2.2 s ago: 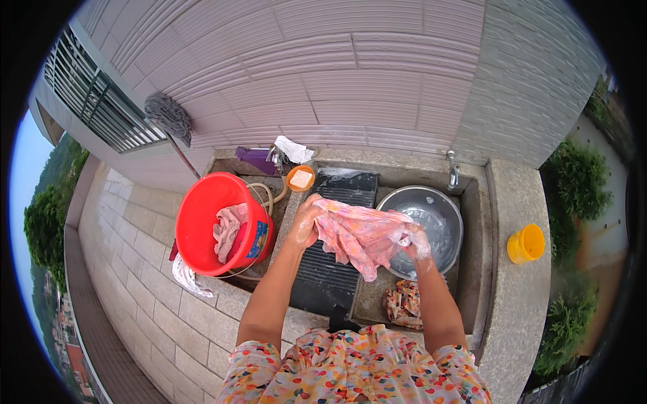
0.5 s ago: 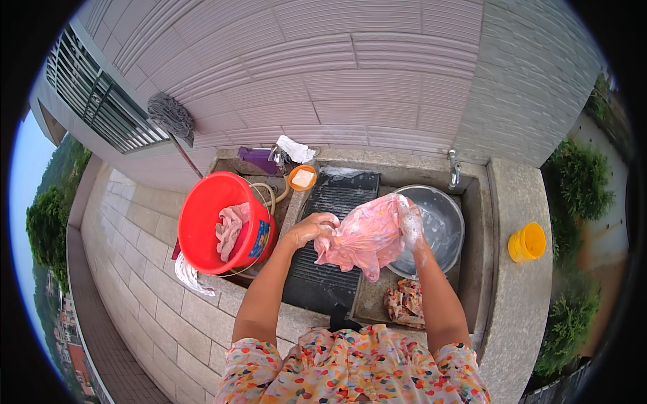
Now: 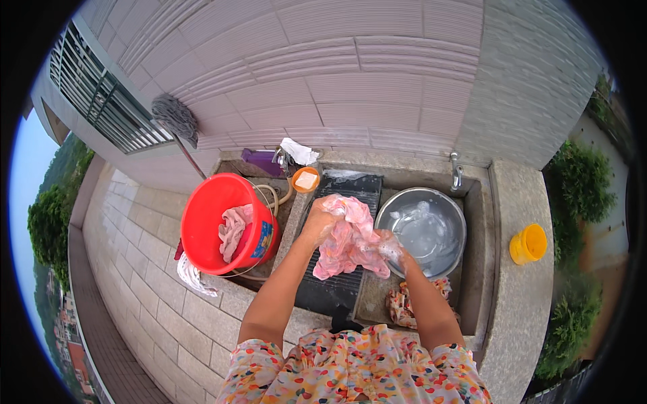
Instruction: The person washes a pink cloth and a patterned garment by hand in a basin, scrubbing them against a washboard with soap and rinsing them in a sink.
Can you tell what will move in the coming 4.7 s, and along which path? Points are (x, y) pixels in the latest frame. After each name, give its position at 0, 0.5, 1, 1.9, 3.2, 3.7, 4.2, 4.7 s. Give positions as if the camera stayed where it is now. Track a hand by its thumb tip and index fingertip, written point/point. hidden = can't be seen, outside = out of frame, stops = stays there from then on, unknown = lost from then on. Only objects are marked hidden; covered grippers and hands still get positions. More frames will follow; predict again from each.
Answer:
pink patterned cloth: (350, 238) (357, 248) (361, 242) (369, 242) (370, 255) (361, 248) (368, 239) (374, 229)
left hand: (343, 215)/(347, 206) (394, 247)/(390, 238) (364, 218)/(355, 215) (360, 223)/(356, 217) (374, 233)/(371, 227) (350, 211)/(346, 206) (345, 203)/(344, 200) (356, 223)/(357, 207)
right hand: (362, 247)/(365, 238) (381, 226)/(365, 222) (372, 231)/(363, 229) (390, 227)/(380, 226) (370, 240)/(363, 235) (369, 229)/(365, 227) (376, 242)/(371, 236) (394, 227)/(388, 213)

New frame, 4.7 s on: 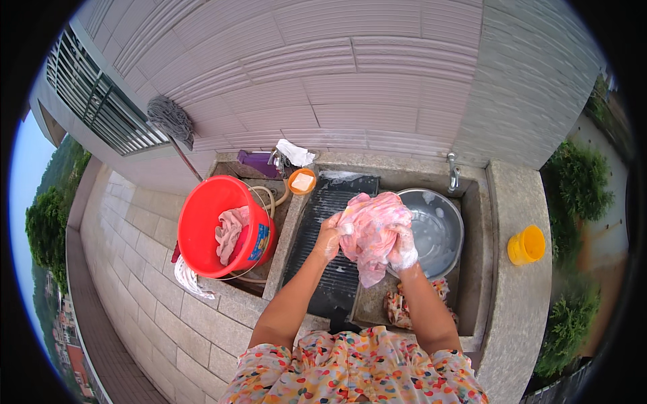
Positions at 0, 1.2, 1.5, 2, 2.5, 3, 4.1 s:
pink patterned cloth: (371, 231) (367, 235) (363, 227) (352, 212) (363, 245) (342, 252) (338, 252)
left hand: (353, 225)/(354, 209) (333, 228)/(335, 220) (315, 199)/(319, 192) (300, 180)/(298, 174) (353, 224)/(356, 220) (389, 239)/(380, 244) (382, 226)/(374, 233)
right hand: (391, 228)/(385, 214) (391, 222)/(399, 224) (409, 219)/(416, 216) (411, 202)/(409, 202) (402, 223)/(391, 219) (373, 243)/(360, 243) (371, 238)/(359, 235)

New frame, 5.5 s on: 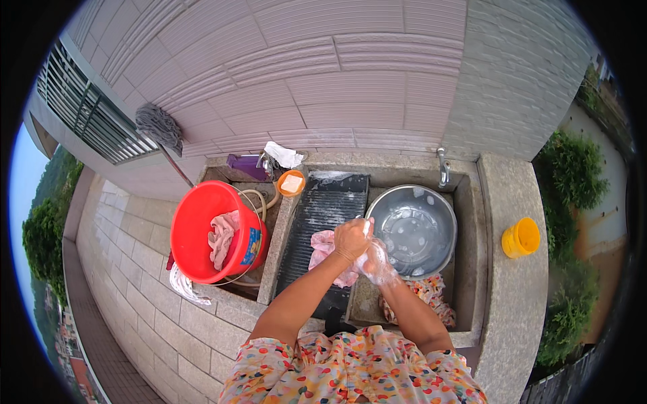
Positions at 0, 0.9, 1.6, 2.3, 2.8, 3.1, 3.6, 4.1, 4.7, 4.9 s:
pink patterned cloth: (330, 252) (352, 242) (332, 252) (345, 245) (336, 256) (346, 257) (346, 246) (346, 246) (350, 260) (348, 248)
left hand: (378, 227)/(369, 235) (333, 224)/(332, 222) (379, 239)/(374, 239) (317, 192)/(317, 208) (368, 227)/(359, 234) (347, 212)/(341, 216) (318, 226)/(324, 221) (386, 259)/(382, 248) (349, 228)/(346, 224) (341, 213)/(339, 214)
right hand: (365, 231)/(359, 236) (392, 224)/(391, 217) (365, 236)/(357, 233) (373, 232)/(363, 226) (357, 234)/(350, 235) (358, 230)/(355, 233) (364, 243)/(377, 216) (371, 220)/(360, 223) (356, 241)/(350, 237) (363, 234)/(357, 229)

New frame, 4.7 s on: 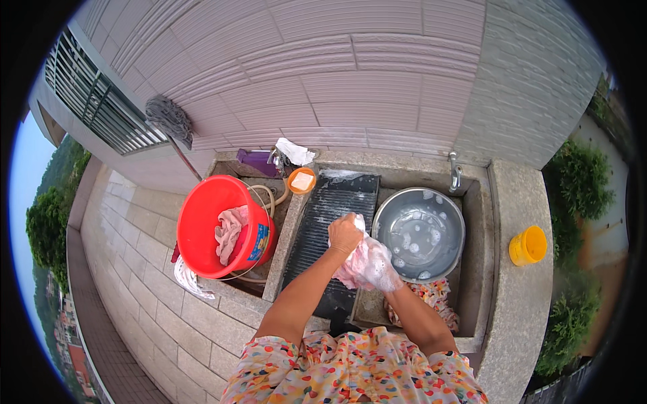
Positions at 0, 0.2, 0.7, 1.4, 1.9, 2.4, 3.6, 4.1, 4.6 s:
pink patterned cloth: (358, 261) (357, 248) (353, 258) (362, 238) (356, 215) (351, 255) (346, 259) (347, 261) (348, 266)
left hand: (359, 228)/(356, 224) (352, 213)/(349, 214) (381, 238)/(374, 234) (344, 206)/(344, 205) (338, 160)/(327, 157) (347, 222)/(343, 211) (347, 228)/(344, 223) (349, 226)/(346, 225) (351, 236)/(348, 236)
right hand: (365, 242)/(359, 237) (372, 235)/(367, 229) (366, 239)/(359, 235) (384, 221)/(385, 214) (385, 224)/(379, 213) (340, 278)/(363, 250) (335, 285)/(355, 261) stops

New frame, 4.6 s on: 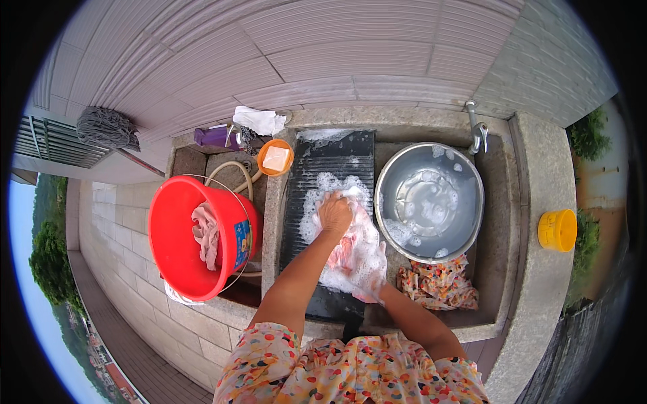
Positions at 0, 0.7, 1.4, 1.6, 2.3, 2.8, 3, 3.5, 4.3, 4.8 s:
pink patterned cloth: (352, 247) (351, 255) (358, 260) (351, 247) (354, 256) (353, 254) (361, 256) (347, 244) (436, 198) (447, 201)
left hand: (350, 211)/(346, 211) (358, 227)/(349, 221) (364, 248)/(357, 243) (349, 200)/(340, 198) (360, 243)/(352, 234) (357, 233)/(350, 226) (355, 235)/(350, 225) (346, 216)/(342, 212) (399, 191)/(395, 190) (401, 222)/(400, 219)
right hand: (340, 270)/(356, 243) (340, 272)/(354, 239) (339, 268)/(360, 239) (340, 269)/(360, 240) (369, 251)/(357, 240) (380, 243)/(355, 237) (374, 247)/(356, 239) (334, 256)/(357, 229) (455, 219)/(458, 217) (410, 211)/(422, 202)

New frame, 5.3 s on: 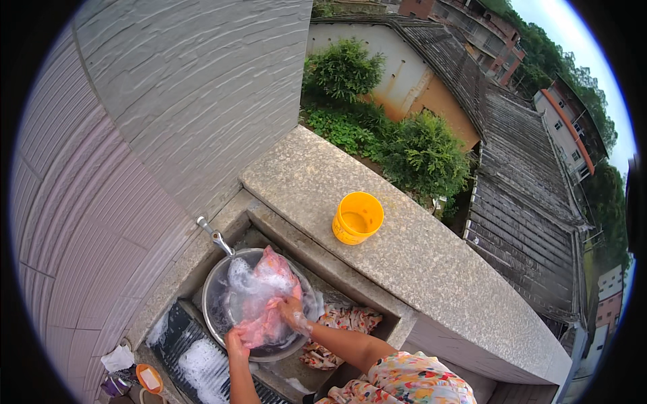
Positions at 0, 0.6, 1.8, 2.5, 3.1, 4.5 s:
pink patterned cloth: (266, 299) (249, 312) (275, 312) (241, 349) (228, 378) (238, 384)
left hand: (243, 331)/(245, 325) (212, 326)/(202, 313) (254, 320)/(252, 315) (208, 353)/(201, 347) (200, 363)/(180, 355) (214, 364)/(204, 363)
right hand: (279, 308)/(276, 305) (298, 288)/(295, 270) (285, 336)/(285, 316) (225, 320)/(230, 338) (262, 403)/(242, 375) outside/(237, 374)

